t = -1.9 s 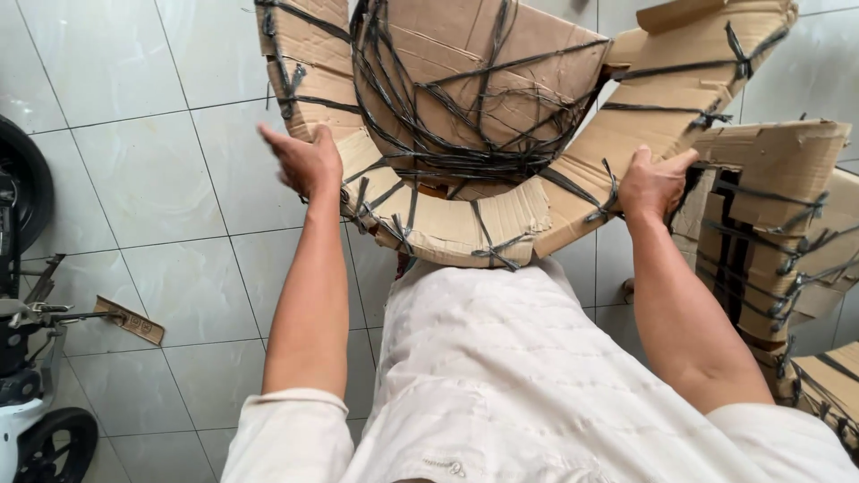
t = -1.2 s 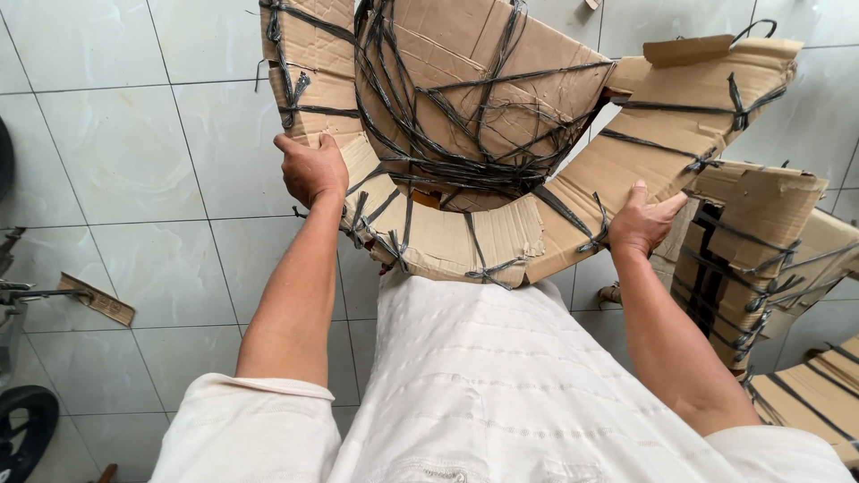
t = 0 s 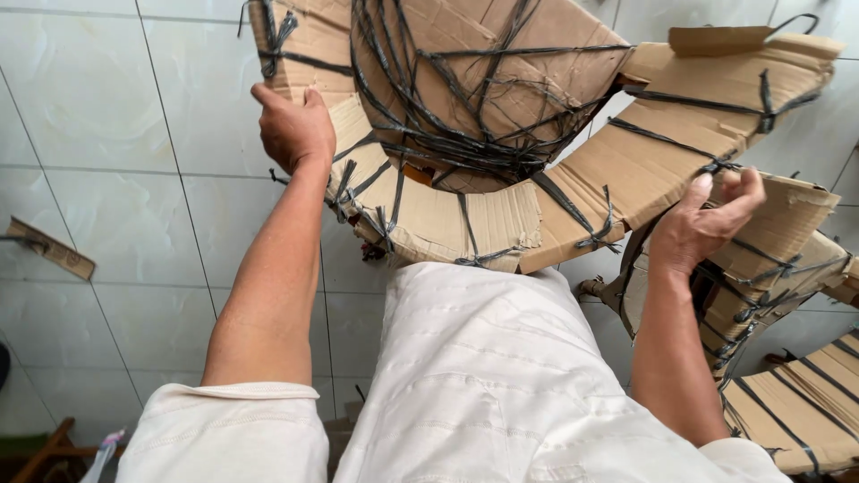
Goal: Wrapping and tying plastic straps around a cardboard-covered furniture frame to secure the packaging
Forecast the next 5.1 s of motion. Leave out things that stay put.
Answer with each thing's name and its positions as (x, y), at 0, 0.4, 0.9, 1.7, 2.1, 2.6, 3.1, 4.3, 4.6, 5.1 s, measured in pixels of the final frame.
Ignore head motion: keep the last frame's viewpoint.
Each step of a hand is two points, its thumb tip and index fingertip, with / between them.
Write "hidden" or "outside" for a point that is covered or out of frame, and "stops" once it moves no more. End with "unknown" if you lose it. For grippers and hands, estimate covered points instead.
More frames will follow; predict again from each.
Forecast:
black plastic strap: hidden hidden (407, 142) (451, 149) (459, 199) (481, 232) (539, 245) (616, 247) (585, 214) (556, 197)
left hand: (309, 90)/(279, 92) (303, 90)/(273, 89) (301, 81)/(266, 81) (311, 89)/(276, 86) (396, 153)/(393, 164) (428, 128)/(441, 151) (566, 263)/(585, 251) (608, 247)/(583, 211) (559, 224)/(546, 194) (555, 230)/(547, 194)
right hand: (702, 179)/(729, 169) (443, 148)/(435, 148) (410, 156)/(404, 149) (498, 167)/(467, 145) (508, 238)/(490, 209) (537, 314)/(526, 306) (517, 292)/(537, 258) (622, 288)/(625, 280) (597, 226)/(596, 214) (581, 167)/(575, 154)

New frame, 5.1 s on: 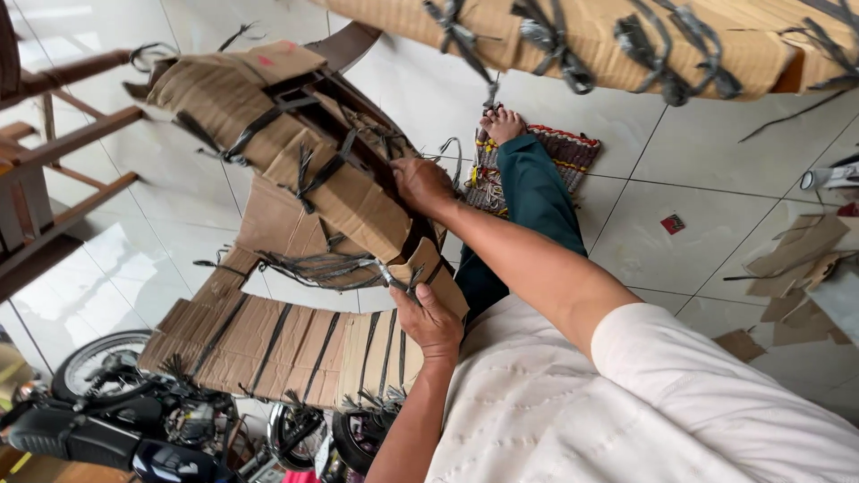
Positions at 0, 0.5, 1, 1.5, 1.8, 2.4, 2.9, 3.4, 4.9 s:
black plastic strap: (409, 235) (394, 270) (403, 183) (394, 164) (392, 165) (399, 201) (372, 263) (356, 294) (350, 262)
left hand: (420, 287)/(391, 273) (417, 289)/(397, 271) (361, 223)/(374, 211) (376, 196)/(385, 188) (368, 195)/(374, 188) (297, 266)/(312, 258) (353, 255)/(362, 245) (363, 264)/(382, 257) (380, 251)/(329, 224)
right hand: (394, 172)/(385, 169) (383, 171)/(385, 166) (387, 172)/(383, 170) (388, 169)/(382, 165) (384, 172)/(380, 170) (449, 179)/(449, 193) (385, 268)/(396, 270) (338, 293)/(329, 274) (362, 296)/(366, 295)

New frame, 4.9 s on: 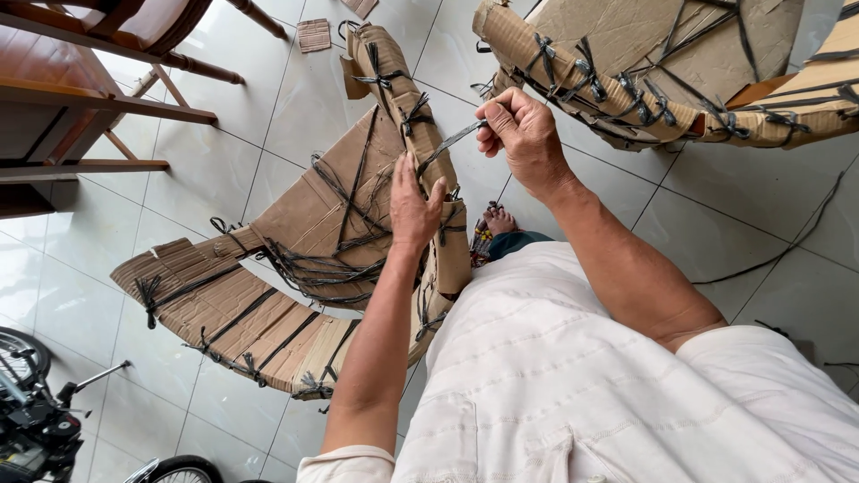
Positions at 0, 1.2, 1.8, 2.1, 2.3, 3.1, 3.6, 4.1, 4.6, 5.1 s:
black plastic strap: (443, 146) (417, 192) (447, 152) (443, 144) (446, 150) (422, 169) (428, 165) (443, 159) (427, 163) (423, 163)
left hand: (442, 180)/(412, 154) (444, 177)/(438, 178) (417, 150)/(404, 149) (409, 150)/(402, 135) (398, 150)/(407, 148) (439, 176)/(441, 181) (443, 159)/(444, 179) (431, 159)/(435, 169) (423, 153)/(435, 166) (419, 144)/(429, 153)
right hand: (487, 106)/(481, 118) (427, 188)/(426, 208) (480, 128)/(465, 144) (479, 121)/(469, 138) (466, 130)/(460, 146) (414, 167)/(410, 163) (429, 151)/(428, 158) (483, 129)/(483, 137) (435, 170)/(429, 152) (428, 170)/(427, 166)

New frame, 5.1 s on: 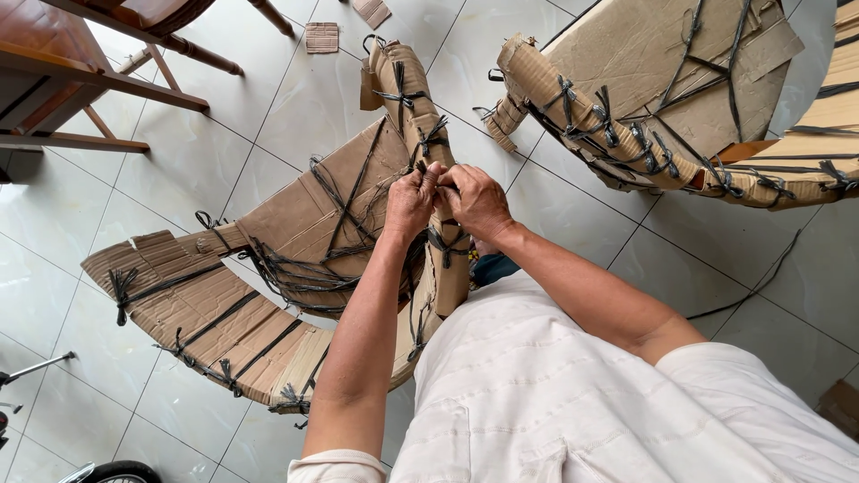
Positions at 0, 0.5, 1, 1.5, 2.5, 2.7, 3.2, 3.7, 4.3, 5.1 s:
black plastic strap: (438, 181) (435, 183) (446, 193) (439, 195) (446, 201) (450, 202) (456, 201) (463, 195) (443, 182) (438, 181)
left hand: (435, 162)/(442, 171) (430, 157)/(444, 176) (447, 197)/(437, 187) (438, 203)/(437, 206) (431, 208)/(432, 215) (430, 209)/(431, 217) (429, 188)/(435, 203) (462, 196)/(460, 197) (459, 192)/(458, 198) (441, 183)/(434, 179)
right hand: (443, 189)/(444, 186) (441, 193)/(442, 197) (450, 196)/(447, 201) (455, 191)/(452, 192) (479, 193)/(483, 203) (491, 191)/(491, 200) (496, 193)/(493, 202) (494, 184)/(496, 193) (456, 176)/(448, 168) (450, 193)/(449, 192)

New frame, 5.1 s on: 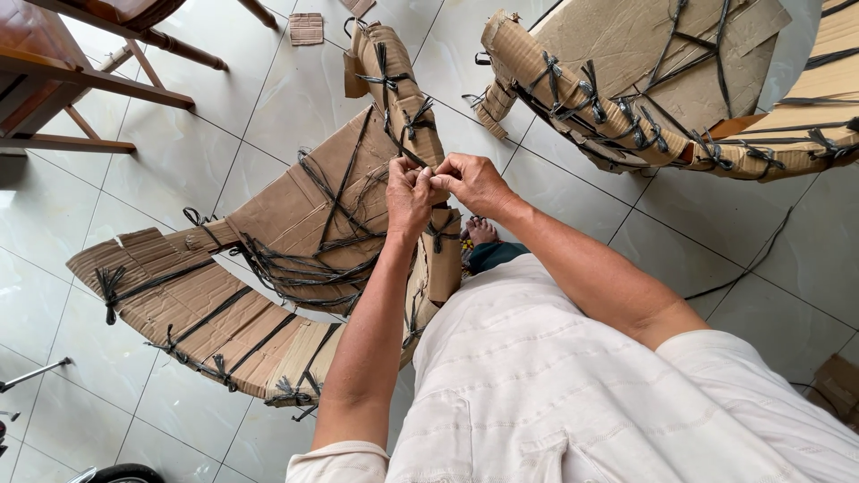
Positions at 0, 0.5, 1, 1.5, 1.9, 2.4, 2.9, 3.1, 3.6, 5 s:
black plastic strap: (424, 166) (431, 164) (429, 163) (424, 165) (427, 170) (427, 173) (430, 172) (432, 173) (432, 177) (436, 186)
left hand: (427, 168)/(421, 164) (436, 184)/(419, 164) (435, 182)/(415, 164) (432, 184)/(417, 165) (430, 184)/(416, 162) (427, 185)/(421, 172) (428, 182)/(427, 177) (428, 184)/(429, 177) (435, 184)/(431, 183) (430, 210)/(428, 210)
right hand: (436, 178)/(435, 177) (440, 172)/(439, 170) (439, 170)/(437, 165) (440, 170)/(434, 169) (435, 179)/(431, 174) (435, 179)/(437, 184) (437, 176)/(436, 180) (437, 176)/(437, 179) (438, 175)/(437, 177) (466, 166)/(468, 175)

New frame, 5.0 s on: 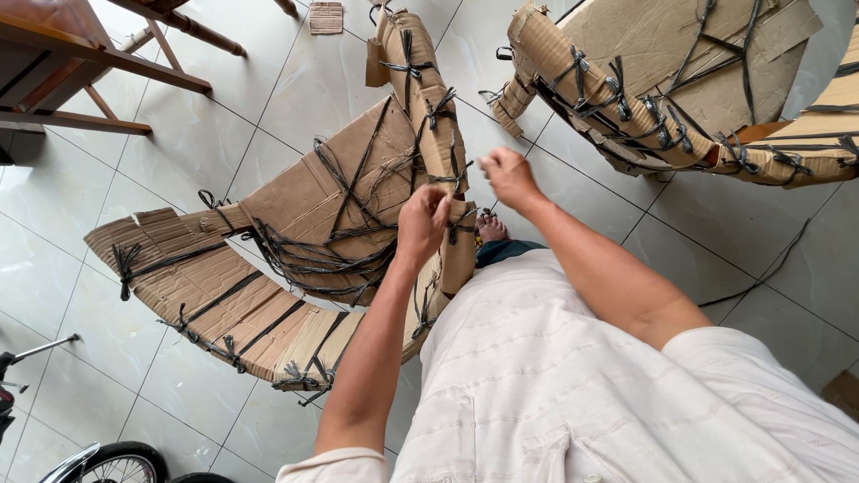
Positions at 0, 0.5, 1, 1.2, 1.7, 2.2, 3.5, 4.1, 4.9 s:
black plastic strap: hidden hidden hidden hidden hidden hidden (350, 289) (322, 287) (338, 267)
left hand: (447, 202)/(444, 202) (435, 312)/(416, 292) (419, 308)/(400, 293) (356, 344)/(339, 338) (346, 370)/(336, 362) (299, 347)/(298, 345) (284, 351)/(281, 345) (285, 353)/(283, 346) (298, 347)/(288, 340)
right hand: (484, 160)/(485, 168) (587, 272)/(590, 279) (517, 187)/(500, 204) (465, 189)/(470, 192) (456, 211)/(470, 191) (455, 213)/(467, 195) (355, 279)/(352, 280) (333, 276)/(338, 274) (359, 277)/(359, 280)

